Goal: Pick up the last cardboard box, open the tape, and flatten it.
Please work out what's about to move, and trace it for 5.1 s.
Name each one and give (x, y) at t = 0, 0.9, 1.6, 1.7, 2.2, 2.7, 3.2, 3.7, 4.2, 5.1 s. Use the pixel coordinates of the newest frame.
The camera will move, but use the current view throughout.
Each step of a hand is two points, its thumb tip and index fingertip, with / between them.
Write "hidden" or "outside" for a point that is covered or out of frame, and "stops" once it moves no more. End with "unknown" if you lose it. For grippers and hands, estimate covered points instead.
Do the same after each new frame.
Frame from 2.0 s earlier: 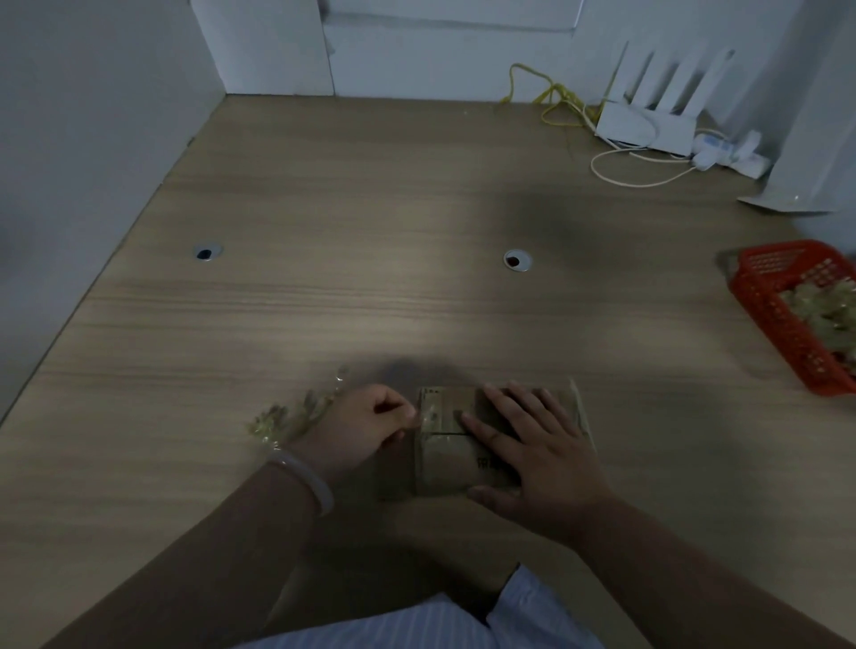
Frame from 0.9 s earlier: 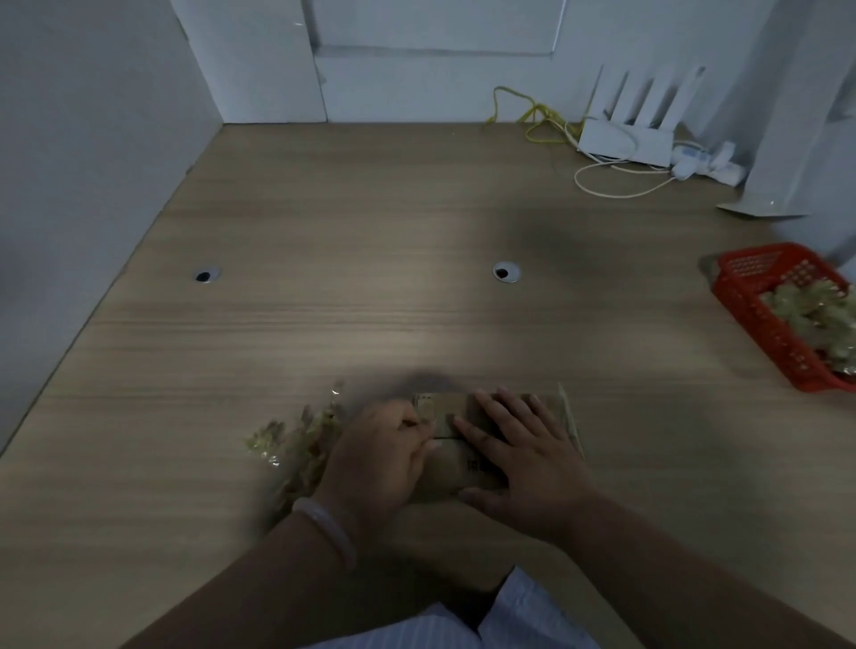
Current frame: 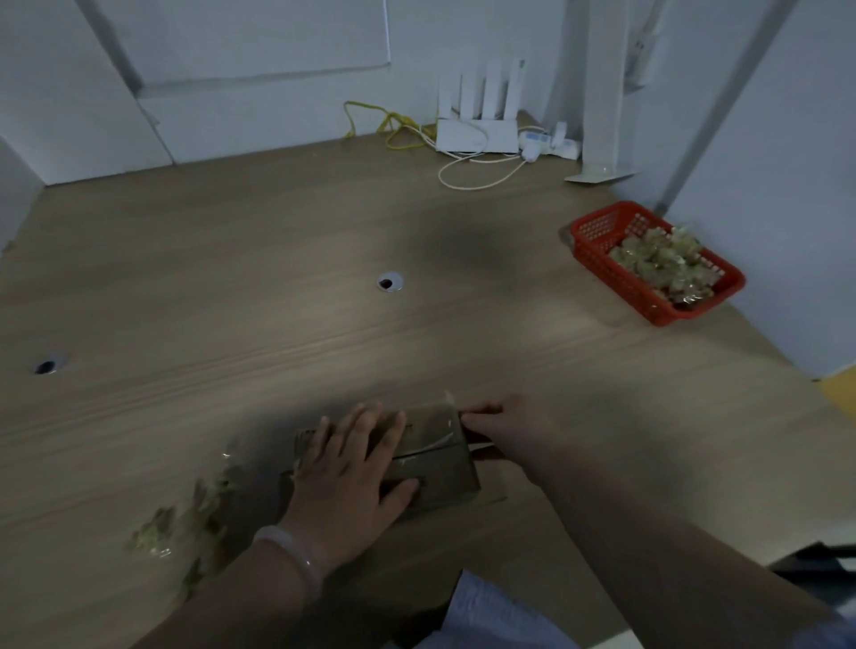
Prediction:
strip of clear packing tape: (451, 428) (458, 441) (465, 430) (466, 428) (464, 425) (468, 429) (469, 432) (468, 426) (459, 421) (462, 421)
left hand: (412, 476)/(398, 403) (415, 491)/(406, 429) (417, 471)/(407, 400) (418, 472)/(406, 402) (421, 468)/(405, 399) (419, 461)/(400, 395) (418, 461)/(403, 397) stops
right hand: (459, 419)/(456, 420) (464, 411)/(458, 416) (486, 418)/(488, 421) (484, 417)/(488, 409) (472, 429)/(474, 406) (474, 458)/(483, 477) (480, 459)/(491, 474) (479, 404)/(483, 412) (468, 427)/(465, 433) (466, 436)/(473, 442)

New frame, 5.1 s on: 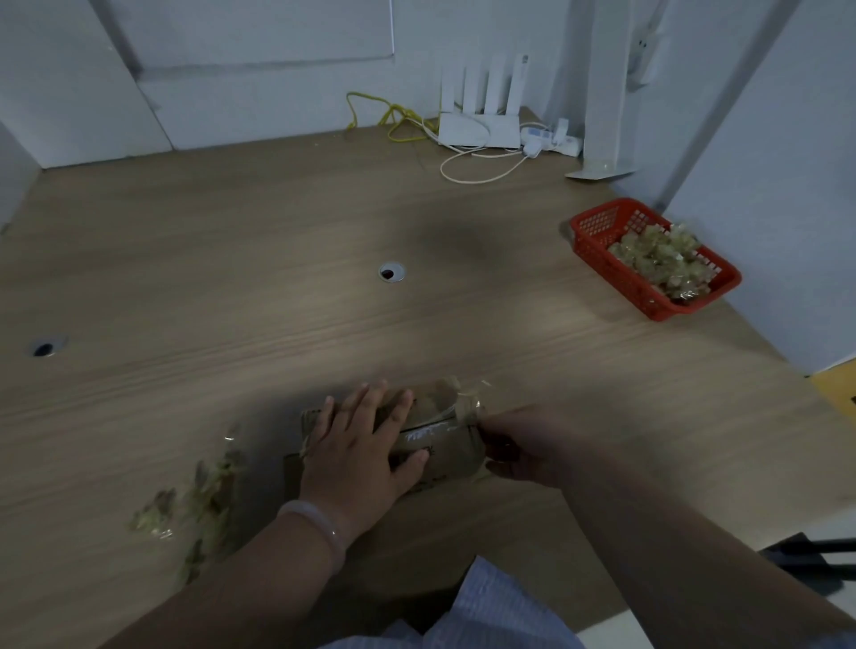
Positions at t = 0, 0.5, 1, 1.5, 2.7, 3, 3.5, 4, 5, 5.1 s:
strip of clear packing tape: (464, 407) (465, 401) (435, 404) (437, 403) (427, 405) (388, 400) (404, 433) (417, 430) (361, 428) (360, 429)
left hand: (422, 448)/(406, 387) (422, 445)/(407, 383) (428, 443)/(418, 396) (407, 412)/(408, 409) (406, 415)/(406, 414) (371, 398)/(375, 399) (385, 443)/(409, 425) (419, 428)/(407, 422) (364, 456)/(355, 440) (363, 448)/(357, 443)
right hand: (468, 422)/(475, 427) (479, 397)/(478, 412) (435, 388)/(441, 402) (447, 398)/(434, 388) (454, 413)/(450, 374) (445, 444)/(440, 388) (440, 443)/(430, 397) (441, 444)/(431, 398) (425, 451)/(406, 407) (426, 456)/(409, 411)

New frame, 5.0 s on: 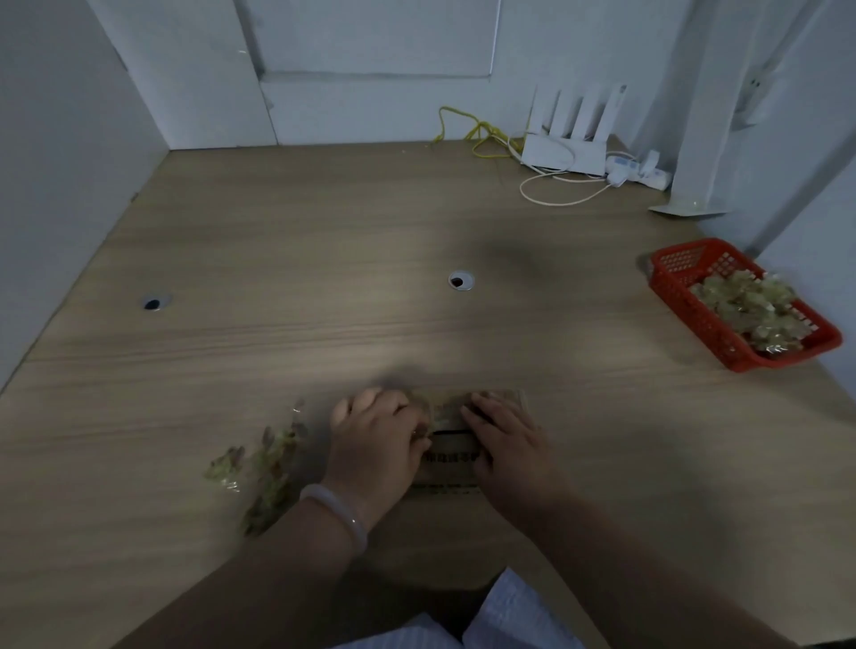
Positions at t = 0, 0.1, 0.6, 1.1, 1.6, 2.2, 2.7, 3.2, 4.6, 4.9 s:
small cardboard box with 3753 label: (441, 442) (444, 441) (450, 438) (451, 439) (452, 437) (453, 436) (452, 435) (453, 434) (459, 437) (460, 440)
strip of clear packing tape: (425, 422) (426, 423) (386, 414) (395, 409) (366, 420) (372, 426) (373, 433) (366, 450) (302, 431) (302, 431)
left hand: (425, 449)/(419, 433) (425, 442)/(420, 435) (373, 424)/(372, 425) (399, 435)/(400, 415) (354, 429)/(361, 416) (367, 426)/(366, 426) (362, 433)/(365, 430) (361, 444)/(361, 448) (359, 433)/(379, 438) (406, 461)/(407, 429)
right hand: (482, 456)/(468, 411) (482, 461)/(470, 415) (479, 456)/(470, 415) (479, 458)/(470, 414) (479, 453)/(470, 417) (480, 449)/(470, 412) (481, 449)/(471, 412) (482, 449)/(470, 412) (555, 433)/(535, 441) (518, 443)/(510, 439)

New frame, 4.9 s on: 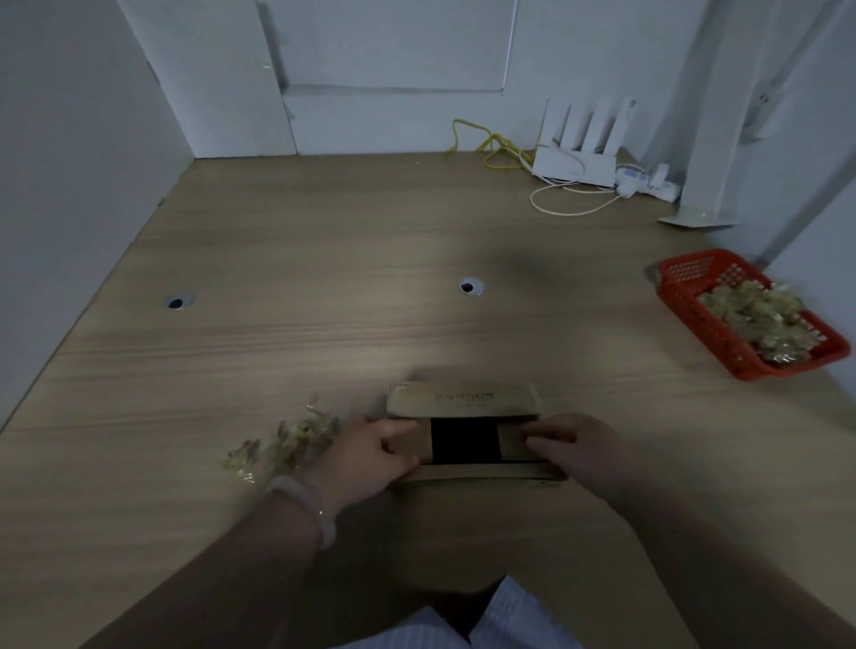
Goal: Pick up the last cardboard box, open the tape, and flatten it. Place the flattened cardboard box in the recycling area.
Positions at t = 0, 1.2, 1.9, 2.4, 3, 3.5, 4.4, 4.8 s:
small cardboard box with 3753 label: (468, 436) (484, 425) (486, 459) (485, 459) (488, 476) (501, 489) outside hidden
left hand: (416, 455)/(417, 426) (406, 507)/(458, 462) (484, 498)/(462, 429) (485, 476)/(458, 415) (469, 509)/(450, 443) (433, 522)/(402, 490) outside outside
right hand: (524, 441)/(517, 437) (568, 410)/(549, 418) (537, 478)/(536, 428) (506, 462)/(522, 415) (524, 475)/(542, 431) (573, 524)/(601, 512) outside unknown

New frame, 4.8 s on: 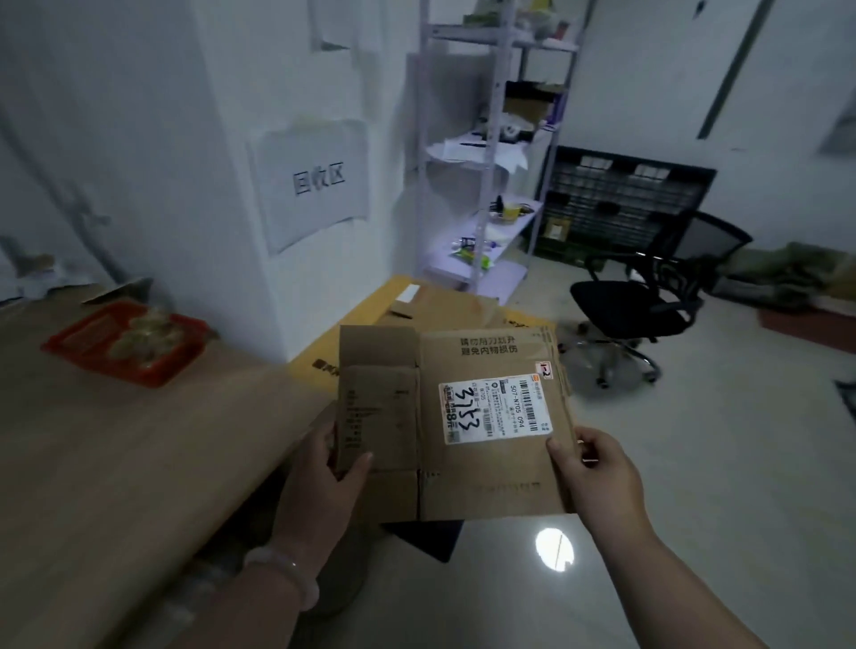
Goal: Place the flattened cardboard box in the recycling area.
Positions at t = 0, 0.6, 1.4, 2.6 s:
small cardboard box with 3753 label: (452, 423) (579, 349) (568, 302) (441, 320)
left hand: (371, 450)/(351, 420) (517, 353)/(496, 334) (535, 319)/(509, 305) (444, 340)/(410, 346)
right hand: (553, 438)/(563, 431) (658, 369)/(669, 364) (615, 295)/(612, 285) (468, 301)/(457, 296)

